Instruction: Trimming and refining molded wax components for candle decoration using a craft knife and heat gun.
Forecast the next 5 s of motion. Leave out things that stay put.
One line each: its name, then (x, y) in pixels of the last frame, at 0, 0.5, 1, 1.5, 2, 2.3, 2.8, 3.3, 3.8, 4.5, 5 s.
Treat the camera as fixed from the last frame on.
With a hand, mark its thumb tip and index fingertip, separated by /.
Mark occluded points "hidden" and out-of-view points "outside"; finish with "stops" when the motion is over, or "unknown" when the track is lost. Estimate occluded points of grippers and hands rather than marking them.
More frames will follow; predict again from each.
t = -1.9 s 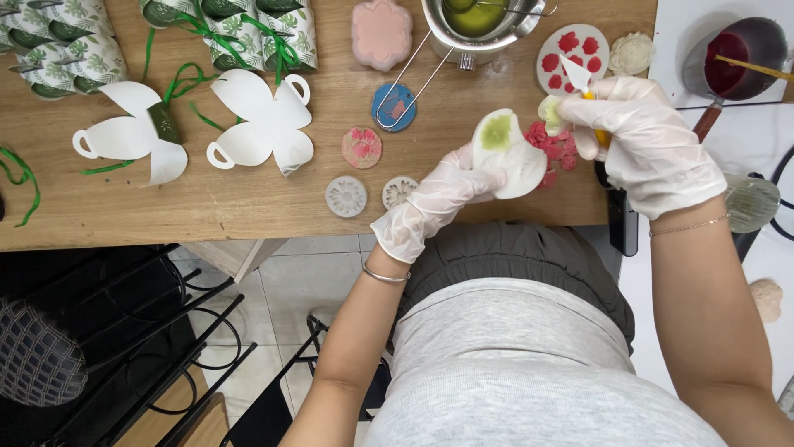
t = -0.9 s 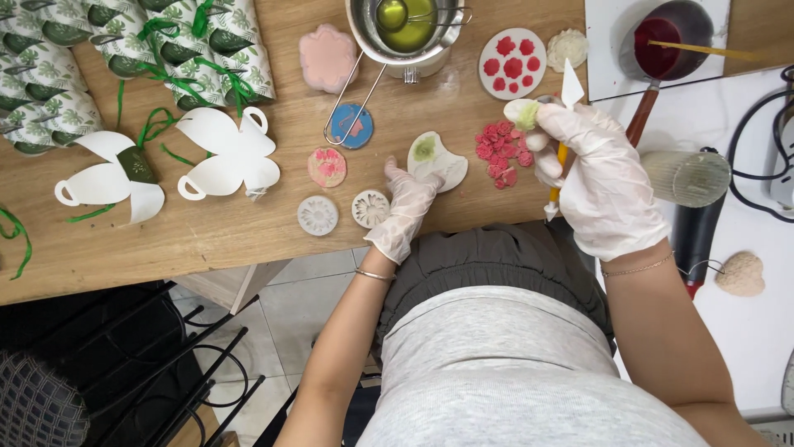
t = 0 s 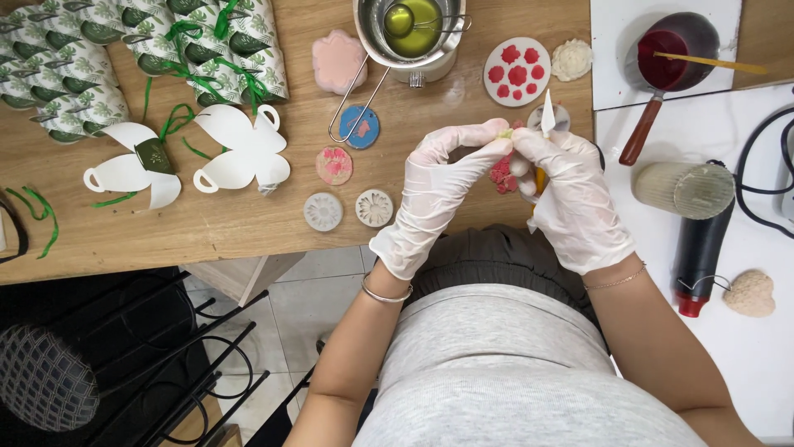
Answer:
small pale green wax piece: (507, 133) (508, 144) (512, 148) (514, 140) (518, 141) (520, 146) (513, 146) (507, 144) (504, 147) (470, 139) (420, 47)
yellow-handled craft knife: (542, 165) (543, 163) (542, 165) (549, 156) (552, 157) (549, 158) (552, 157) (547, 159) (536, 159) (505, 119) (465, 33)
left hand: (501, 150)/(501, 132) (508, 161)/(507, 134) (506, 169)/(502, 153) (473, 125)/(506, 129) (499, 145)/(503, 137) (502, 148)/(508, 143) (499, 140)/(507, 131) (487, 136)/(500, 128) (466, 129)/(496, 126) (449, 125)/(461, 125) (386, 54)/(397, 28)
right hand: (527, 134)/(520, 141) (527, 127)/(517, 139) (534, 121)/(516, 144) (535, 119)/(524, 142) (542, 118)/(526, 137) (533, 121)/(525, 139) (532, 127)/(521, 142) (532, 129)/(521, 143) (531, 125)/(510, 136) (482, 108)/(473, 124) (431, 44)/(441, 62)

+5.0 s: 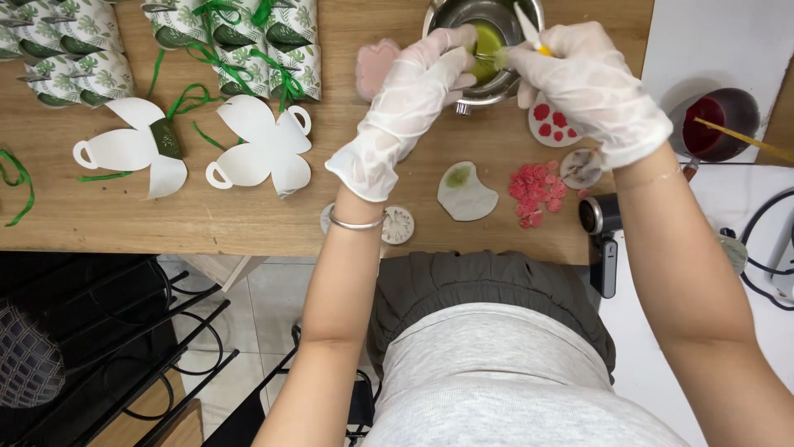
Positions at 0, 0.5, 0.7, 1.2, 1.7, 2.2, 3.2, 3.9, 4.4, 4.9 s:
white silicone mold with green patch: (466, 191) (466, 191) (466, 191) (466, 191) (466, 191) (466, 191) (466, 191) (477, 181) (485, 188) (473, 192)
yellow-handled craft knife: (546, 53) (536, 121) (505, 160) (480, 152) (517, 130) (483, 147) (568, 131) (500, 146) stops
dark blue handheld blower: (602, 236) (602, 236) (602, 236) (602, 236) (602, 236) (602, 236) (602, 236) (623, 200) (601, 190) (519, 169)
left hand: (464, 57)/(477, 34) (421, 62)/(417, 25) (364, 142)/(365, 122) (373, 220)/(379, 209) (393, 221)/(395, 211) (390, 227)/(391, 217) (432, 207)/(425, 197) (470, 187)/(455, 175) (462, 154)/(474, 164) (447, 160)/(476, 171)
right hand: (513, 57)/(515, 76) (503, 131)/(501, 125) (483, 168)/(489, 158) (466, 156)/(477, 148) (493, 137)/(498, 131) (474, 157)/(479, 143) (549, 128)/(554, 105) (599, 219)/(636, 210) (562, 220)/(584, 207) (495, 196)/(511, 174)

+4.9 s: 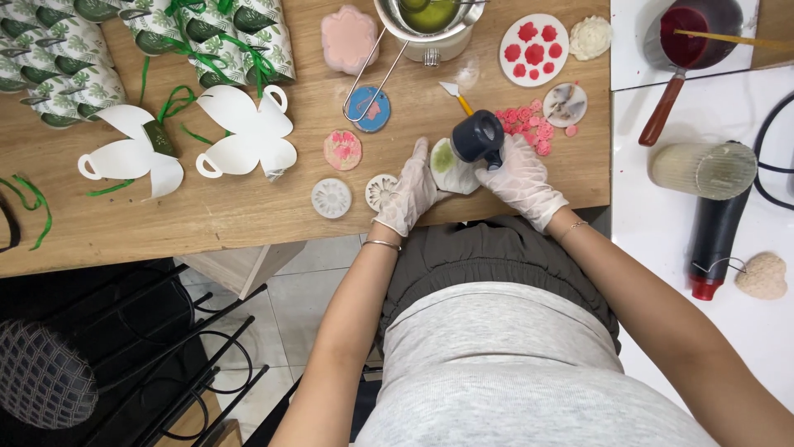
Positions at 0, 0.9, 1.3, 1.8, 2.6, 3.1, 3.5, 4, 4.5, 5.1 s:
right hand: (478, 168)/(492, 142) (477, 180)/(493, 156) (476, 181)/(496, 159) (476, 182)/(497, 159) (474, 183)/(486, 159) (474, 182)/(493, 156) (475, 183)/(494, 156) (479, 182)/(493, 159) stops

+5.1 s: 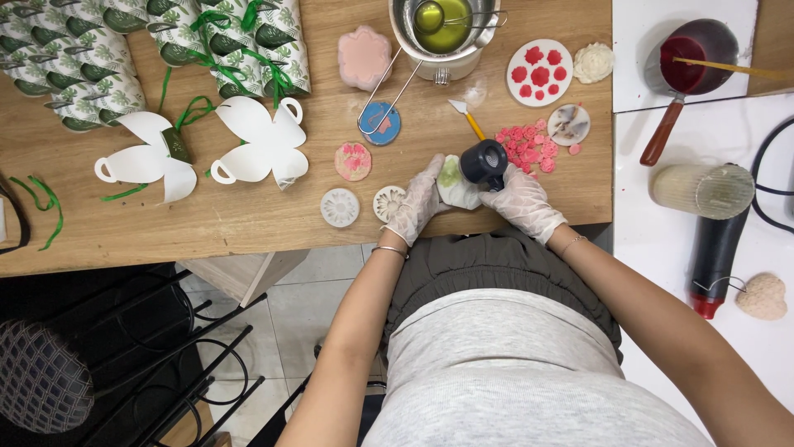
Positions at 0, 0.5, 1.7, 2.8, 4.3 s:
left hand: (439, 156)/(454, 163) (438, 156)/(454, 162) (439, 156)/(455, 164) (455, 170)/(460, 169) (432, 153)/(459, 164)

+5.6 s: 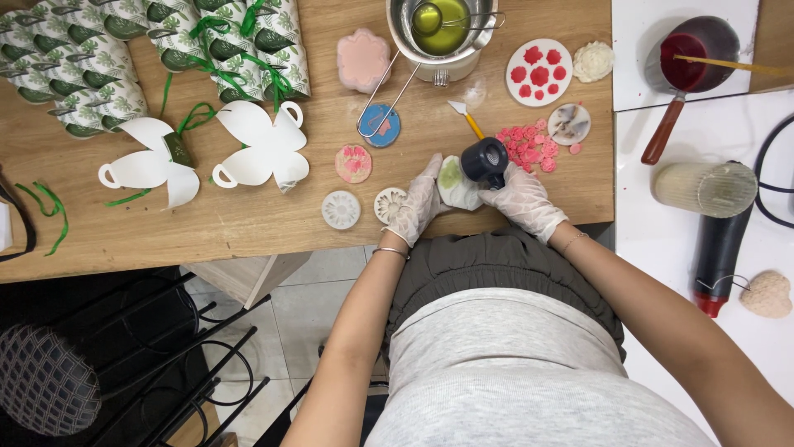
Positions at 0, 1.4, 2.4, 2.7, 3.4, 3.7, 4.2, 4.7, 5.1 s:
white silicone mold with green patch: (458, 184) (460, 184) (456, 186) (449, 177) (455, 160) (455, 161) (451, 166) (453, 171) (453, 173)
dark blue handheld blower: (485, 161) (490, 160) (483, 162) (481, 152) (505, 152) (520, 145) (512, 158) stops
left hand: (437, 154)/(455, 163) (454, 166)/(458, 170) (435, 156)/(451, 167) (420, 148)/(442, 148) (408, 126)/(462, 125) (445, 151)/(452, 133) (458, 155)/(456, 139) (455, 151)/(457, 143) (453, 151)/(457, 141)
right hand: (479, 194)/(488, 171) (490, 191)/(496, 171) (482, 192)/(486, 172) (474, 186)/(492, 152) (481, 180)/(511, 124) (490, 174)/(519, 127) (490, 185)/(521, 123) stops

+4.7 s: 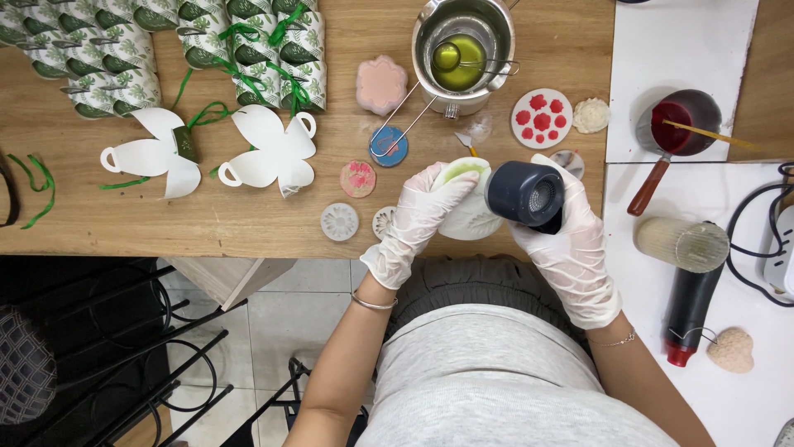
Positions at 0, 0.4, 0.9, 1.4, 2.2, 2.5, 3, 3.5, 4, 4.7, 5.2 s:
left hand: (473, 180)/(474, 173) (471, 180)/(474, 171) (440, 161)/(462, 168) (466, 177)/(473, 172) (449, 164)/(467, 173) (473, 184)/(476, 179) (450, 168)/(472, 177) (454, 173)/(468, 172) (451, 172)/(473, 175) (459, 185)/(469, 173) (461, 193)/(469, 179)
right hand: (504, 215)/(542, 160) (501, 217)/(539, 163) (506, 216)/(543, 162) (504, 217)/(537, 164) (508, 214)/(543, 162) (505, 217)/(537, 162) (497, 218)/(550, 142) (500, 216)/(519, 152) (502, 213)/(529, 151) (506, 221)/(526, 160) (497, 223)/(525, 163)

